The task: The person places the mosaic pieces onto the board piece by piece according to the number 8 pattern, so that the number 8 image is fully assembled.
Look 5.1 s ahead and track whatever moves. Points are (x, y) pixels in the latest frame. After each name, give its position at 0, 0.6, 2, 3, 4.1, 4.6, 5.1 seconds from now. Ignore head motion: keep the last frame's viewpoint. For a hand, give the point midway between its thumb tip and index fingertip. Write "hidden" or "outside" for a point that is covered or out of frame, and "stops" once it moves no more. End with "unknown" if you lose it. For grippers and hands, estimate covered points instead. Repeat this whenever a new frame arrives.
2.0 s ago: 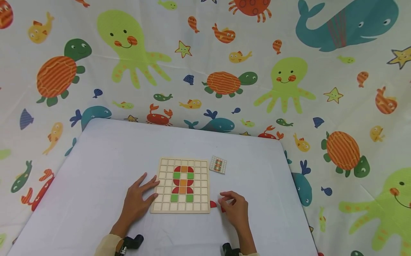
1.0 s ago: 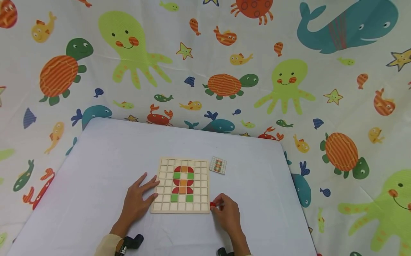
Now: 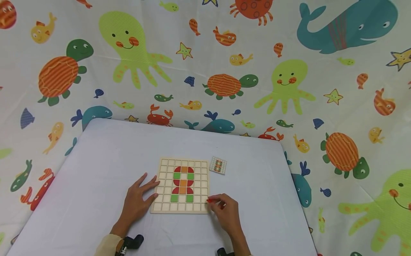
red quarter-circle mosaic piece: (210, 201) (202, 201) (177, 205) (174, 206) stops
right hand: (205, 202) (196, 202) (174, 206) (170, 207) (219, 208) (224, 214) (229, 217)

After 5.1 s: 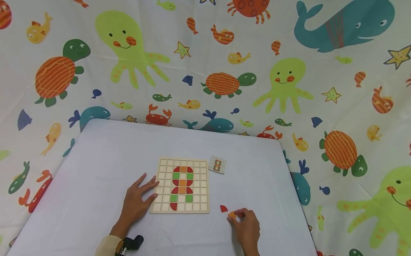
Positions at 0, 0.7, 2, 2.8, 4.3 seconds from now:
orange square mosaic piece: (232, 215) (228, 209) (182, 206) stops
right hand: (228, 217) (226, 210) (179, 204) (180, 204) (217, 209)

